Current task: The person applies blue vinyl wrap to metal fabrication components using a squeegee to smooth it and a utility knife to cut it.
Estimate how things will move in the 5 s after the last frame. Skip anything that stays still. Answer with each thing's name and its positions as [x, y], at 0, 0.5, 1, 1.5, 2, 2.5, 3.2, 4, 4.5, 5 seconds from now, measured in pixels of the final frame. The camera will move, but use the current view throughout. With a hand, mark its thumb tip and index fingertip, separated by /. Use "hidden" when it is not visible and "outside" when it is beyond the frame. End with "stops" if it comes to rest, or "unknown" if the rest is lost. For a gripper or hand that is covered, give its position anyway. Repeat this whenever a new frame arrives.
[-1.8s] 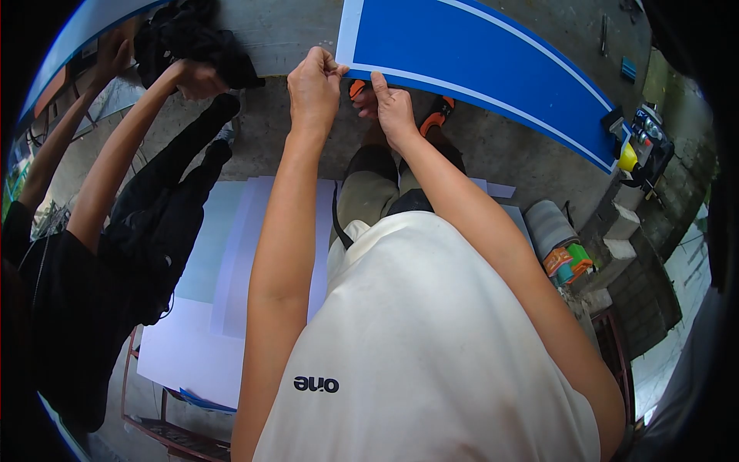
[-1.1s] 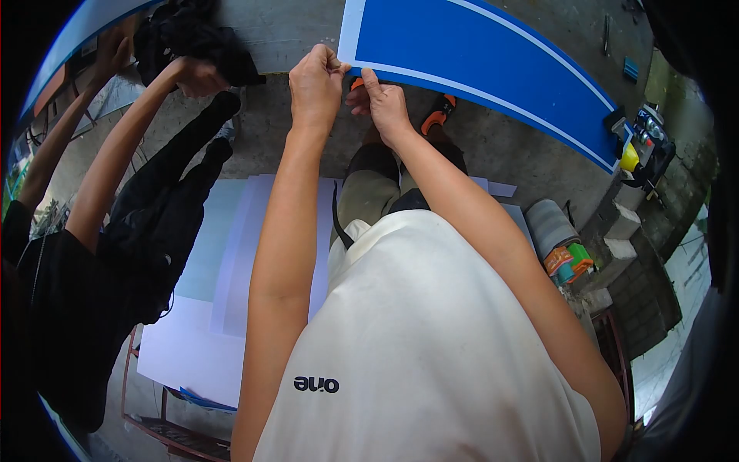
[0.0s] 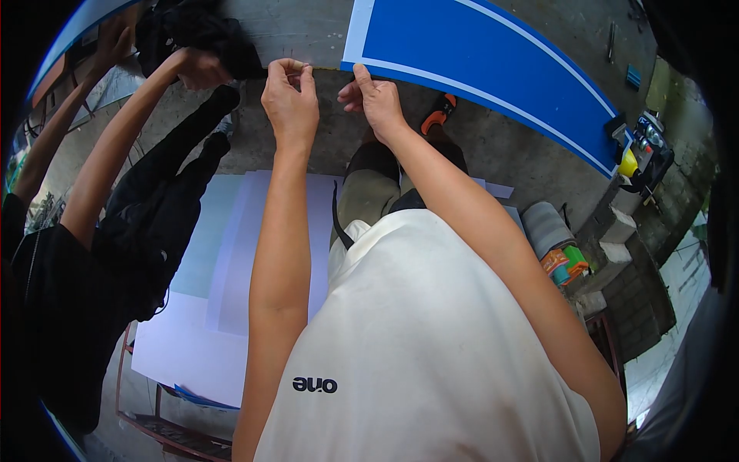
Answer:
metal-handled squeegee with black blade: [617, 128] [617, 128] [621, 135] [621, 136] [588, 168] [617, 194] [607, 186] [458, 119] [387, 105] [324, 135]
left hand: [308, 67]/[299, 69] [310, 77]/[295, 74] [448, 126]/[455, 95] [472, 163]/[477, 134] [503, 145]/[516, 114] [498, 143]/[512, 111] [460, 160]/[460, 132] [296, 212]/[282, 199] [292, 213]/[282, 203] [290, 217]/[280, 206]
right hand: [356, 65]/[345, 86] [324, 94]/[322, 113] [610, 148]/[617, 142] [611, 145]/[617, 132] [557, 155]/[557, 137] [612, 192]/[611, 175] [601, 189]/[603, 169] [481, 116]/[454, 77] [432, 100]/[395, 63] [386, 108]/[346, 73]

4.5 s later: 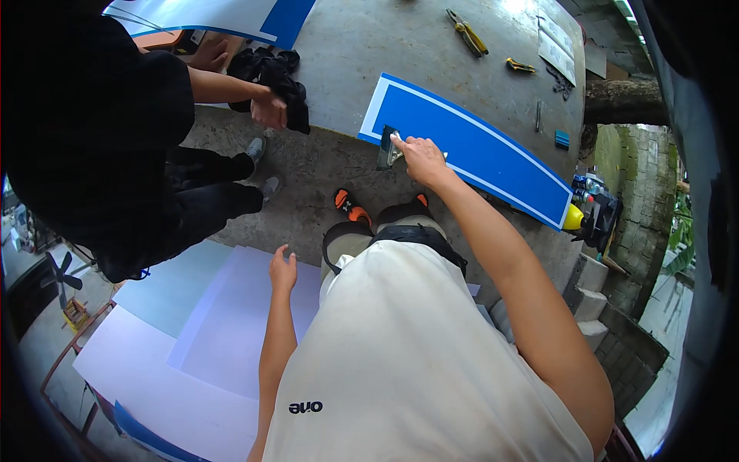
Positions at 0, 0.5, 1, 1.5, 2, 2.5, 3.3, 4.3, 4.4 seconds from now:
metal-handled squeegee with black blade: [391, 148] [362, 143] [474, 179] [553, 229] [552, 233] [484, 160] [476, 154] [484, 158] [484, 158]
left hand: [293, 255]/[285, 246] [291, 258]/[283, 249] [319, 241]/[312, 231] [396, 252]/[387, 243] [408, 244]/[399, 234] [352, 251]/[342, 236] [357, 166]/[357, 135] [230, 82]/[225, 66] [216, 73]/[213, 62]
right hand: [414, 161]/[394, 137] [388, 158]/[368, 132] [480, 191]/[471, 171] [558, 238]/[553, 223] [555, 247]/[557, 228] [492, 175]/[494, 151] [477, 144]/[481, 121] [321, 95]/[322, 79] [322, 92]/[323, 77]

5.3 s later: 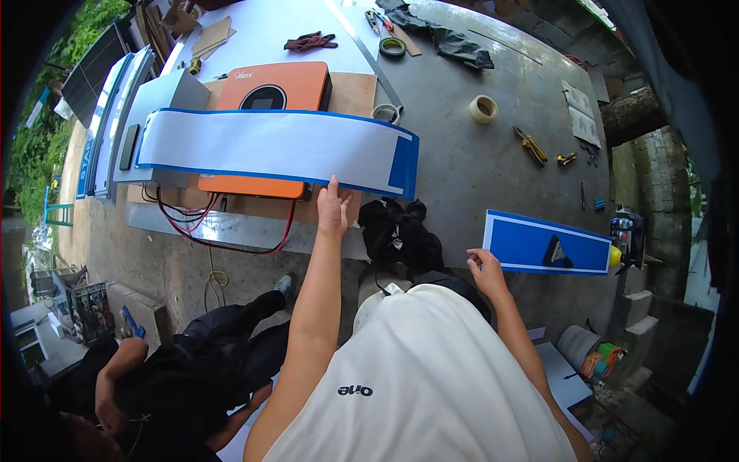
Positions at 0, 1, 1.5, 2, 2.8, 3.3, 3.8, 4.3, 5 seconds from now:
white backing sheet with blue vinyl border: [281, 146] [282, 147] [279, 153] [284, 154] [275, 148] [332, 133] [352, 156] [352, 137] [352, 133]
left hand: [333, 177]/[337, 178] [317, 168]/[327, 163] [312, 181]/[325, 170] [315, 191]/[326, 177] [311, 193]/[323, 178] [427, 140]/[418, 102] [457, 141]/[447, 120] [452, 145]/[441, 111] [447, 144]/[447, 115]
right hand: [470, 261]/[469, 253] [443, 244]/[440, 239] [412, 185]/[396, 196] [409, 186]/[394, 193] [425, 164]/[414, 159] [464, 153]/[458, 141] [475, 148]/[476, 138] [461, 144]/[464, 133] [467, 140]/[464, 136]

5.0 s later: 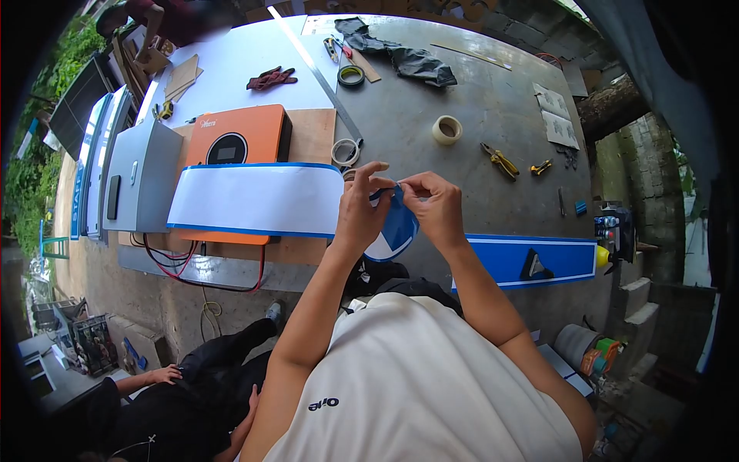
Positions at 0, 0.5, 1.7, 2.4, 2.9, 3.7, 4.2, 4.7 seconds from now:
white backing sheet with blue vinyl border: [289, 200] [287, 199] [288, 199] [288, 203] [272, 198] [305, 205] stops
narrow blue vinyl strip: hidden hidden hidden [406, 192] [498, 197] [504, 248] [530, 255] [496, 281]
left hand: [387, 192]/[382, 166] [385, 196]/[382, 170] [383, 199]/[376, 171] [371, 196]/[369, 172] [325, 178]/[319, 164] [498, 266]/[503, 242] [515, 276]/[515, 264] [485, 298]/[476, 288]
right hand: [406, 187]/[403, 183] [402, 189]/[401, 186] [400, 195]/[400, 186] [411, 189]/[409, 190] [534, 191]/[533, 187] [516, 243]/[517, 241] [542, 242]/[543, 241] [509, 264]/[511, 248]

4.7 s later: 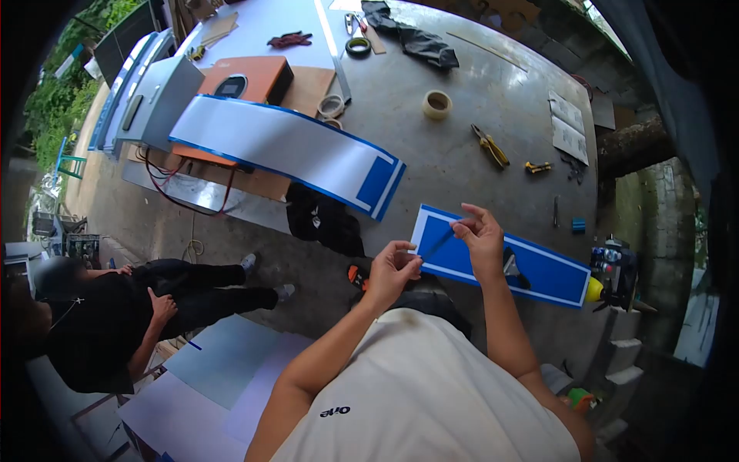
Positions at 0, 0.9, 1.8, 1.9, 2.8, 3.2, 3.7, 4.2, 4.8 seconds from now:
narrow blue vinyl strip: [438, 244] [431, 229] [416, 232] stops
left hand: [421, 261]/[414, 248] [430, 249]/[422, 243] [408, 255]/[401, 251] stops
right hand: [454, 225]/[461, 210] [444, 229]/[436, 247] [422, 213]/[425, 208] [423, 211]/[426, 207] stops

